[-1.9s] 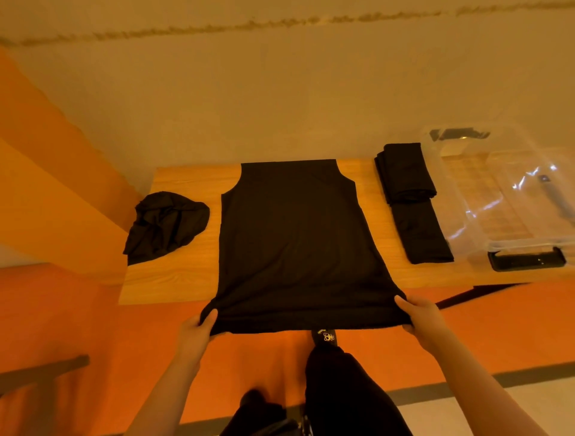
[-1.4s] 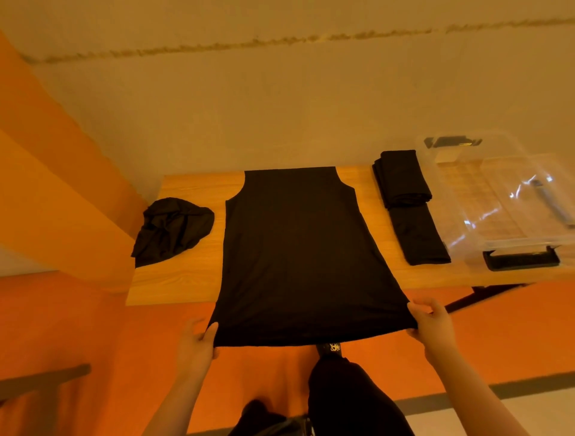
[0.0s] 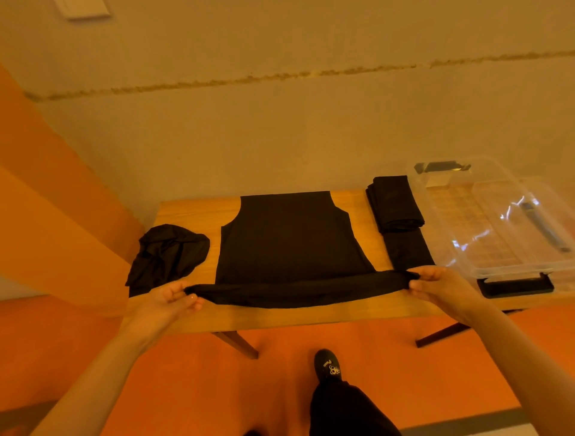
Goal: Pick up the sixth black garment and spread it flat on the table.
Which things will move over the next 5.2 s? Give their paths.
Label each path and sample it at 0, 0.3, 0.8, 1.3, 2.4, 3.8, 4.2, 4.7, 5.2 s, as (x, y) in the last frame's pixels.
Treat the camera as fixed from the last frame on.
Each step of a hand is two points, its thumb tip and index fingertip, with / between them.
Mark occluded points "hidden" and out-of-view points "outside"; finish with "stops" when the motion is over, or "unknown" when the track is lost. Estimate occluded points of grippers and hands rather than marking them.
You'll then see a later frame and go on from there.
black sleeveless top: (292, 253) (291, 242) (294, 271) (286, 284) (292, 240) (289, 238) (292, 237) (292, 237) (294, 243)
left hand: (197, 297)/(204, 287) (195, 267)/(195, 276) (186, 303)/(198, 302) (183, 297)/(195, 297) (270, 214)/(268, 204) (258, 240)/(252, 231) (224, 264)/(214, 265) (222, 281)/(218, 286) (220, 291)/(220, 296)
right hand: (410, 285)/(403, 278) (411, 243)/(403, 251) (430, 275)/(429, 289) (418, 270)/(411, 279) (309, 204)/(312, 196) (316, 230)/(322, 226) (355, 254)/(370, 245) (367, 266)/(372, 269) (374, 270)/(378, 270)

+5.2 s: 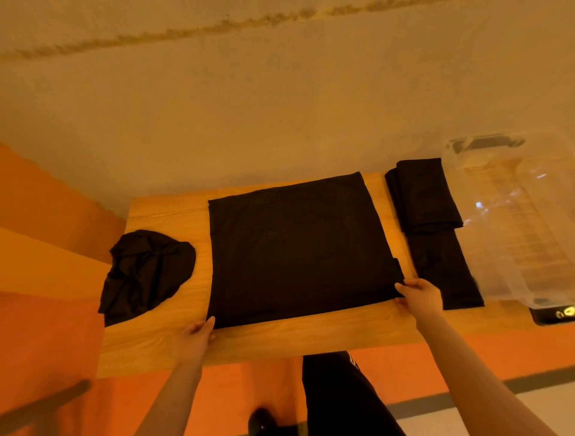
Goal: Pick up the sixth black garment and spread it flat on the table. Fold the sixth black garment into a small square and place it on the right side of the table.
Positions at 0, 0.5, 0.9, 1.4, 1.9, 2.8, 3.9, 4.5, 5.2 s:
black sleeveless top: (298, 252) (300, 254) (300, 252) (300, 262) (300, 261) (302, 266) (307, 266) stops
left hand: (212, 317)/(212, 324) (215, 317)/(215, 322) (218, 310)/(222, 312) (216, 320)/(215, 336) (216, 318)/(217, 333) (221, 307)/(210, 307) (220, 195)/(215, 195) (263, 222)/(254, 203) (243, 328)/(241, 309)
right hand: (397, 283)/(401, 281) (392, 282)/(405, 279) (390, 277)/(401, 271) (397, 281)/(406, 277) (397, 275)/(403, 275) (396, 271)/(396, 253) (369, 177)/(369, 173) (340, 207)/(344, 189) (377, 313)/(373, 285)

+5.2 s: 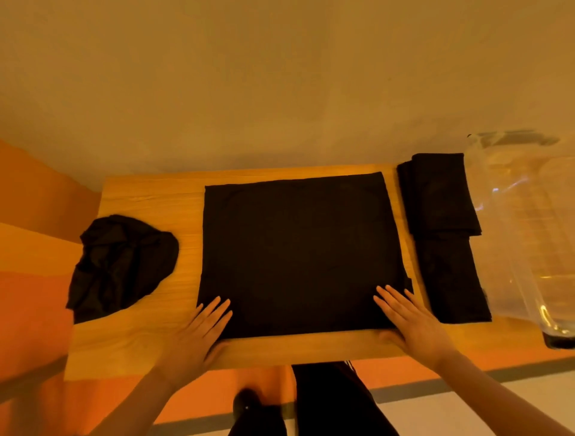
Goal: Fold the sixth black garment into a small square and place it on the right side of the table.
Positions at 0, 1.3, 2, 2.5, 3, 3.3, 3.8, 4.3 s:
black sleeveless top: (301, 257) (308, 196) (268, 379) (286, 222) (291, 117) (294, 244) (304, 239) (303, 237)
left hand: (229, 334)/(228, 310) outside outside (93, 117)/(99, 116) (9, 75)/(21, 65) (19, 148)/(17, 153) (193, 165)/(192, 161) (232, 206)/(217, 184)
right hand: (377, 323)/(373, 291) outside outside (490, 113)/(477, 113) outside/(568, 69) outside (379, 145)/(377, 139) (355, 203)/(368, 177)

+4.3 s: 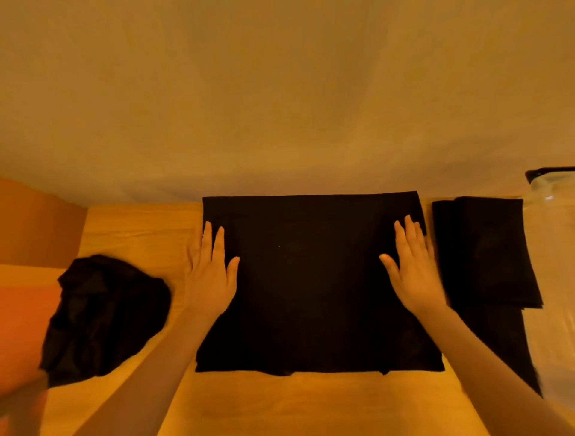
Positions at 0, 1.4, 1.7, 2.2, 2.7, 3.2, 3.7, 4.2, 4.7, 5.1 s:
black sleeveless top: (316, 283) (314, 271) (315, 280) (316, 279) (316, 284) (311, 275) (309, 275) (307, 286) (305, 331) (303, 339)
left hand: (235, 251)/(217, 223) (229, 391)/(261, 357) (224, 347)/(222, 315) (239, 255)/(219, 230) (215, 197)/(206, 197) (197, 177)/(196, 180) (250, 254)/(252, 235) (262, 406)/(257, 351) outside/(250, 427) outside/(243, 418)
right hand: (382, 251)/(398, 219) (410, 386)/(389, 351) (404, 372)/(398, 334) (386, 245)/(402, 220) (404, 195)/(414, 180) (413, 178)/(405, 176) (353, 253)/(356, 229) (348, 389)/(352, 342) outside/(355, 424) outside/(364, 422)

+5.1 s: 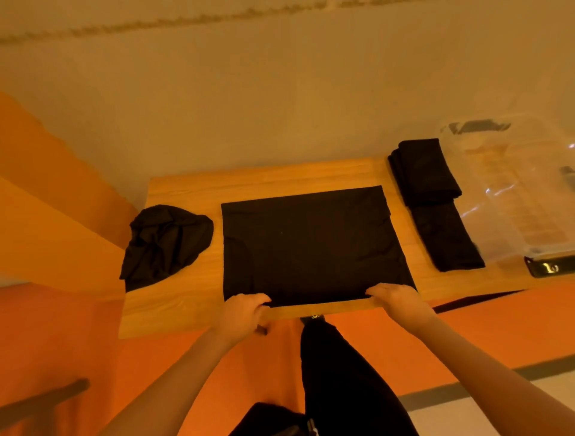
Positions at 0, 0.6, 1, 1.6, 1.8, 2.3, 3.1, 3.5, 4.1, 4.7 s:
black sleeveless top: (310, 247) (308, 220) (307, 221) (305, 215) (306, 220) (308, 215) (314, 220) (316, 220) (318, 232) (317, 229)
left hand: (264, 302)/(273, 293) (245, 204)/(247, 204) (244, 202)/(243, 201) (252, 201)/(249, 191) (288, 219)/(279, 206) (271, 200)/(264, 184) (291, 203)/(287, 180) (341, 301)/(335, 282) (339, 313)/(335, 297) (328, 305)/(342, 287)
right hand: (375, 296)/(360, 286) (347, 188)/(342, 188) (372, 196)/(370, 198) (349, 187)/(346, 176) (317, 207)/(318, 191) (357, 202)/(372, 189) (352, 237)/(362, 216) (361, 275)/(359, 261) (363, 310)/(358, 299) (366, 308)/(360, 297)

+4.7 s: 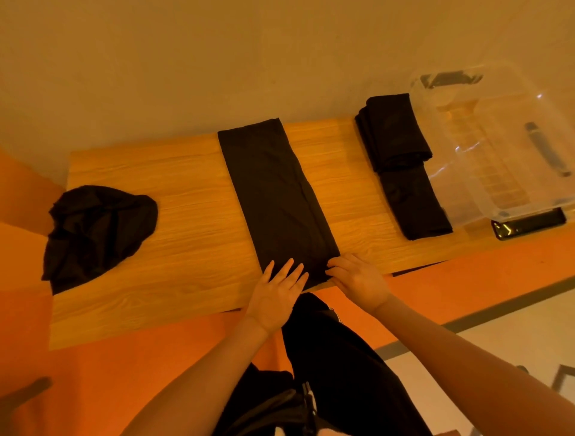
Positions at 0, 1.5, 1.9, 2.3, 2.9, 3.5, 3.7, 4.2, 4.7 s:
black sleeveless top: (279, 203) (277, 209) (275, 227) (275, 230) (275, 201) (276, 203) (275, 198) stops
left hand: (294, 286)/(309, 265) (269, 317)/(293, 293) (267, 289)/(272, 287) (244, 246)/(256, 249) (245, 158)/(243, 153) (244, 166)/(242, 168) (241, 154)/(242, 156) (238, 151)/(240, 157) (258, 166)/(262, 161)
right hand: (335, 284)/(328, 274) (335, 304)/(328, 293) (327, 267)/(319, 268) (320, 239)/(312, 245) (284, 154)/(283, 151) (294, 170)/(295, 164) (292, 157)/(292, 155) (291, 149)/(288, 145) (288, 155)/(280, 151)

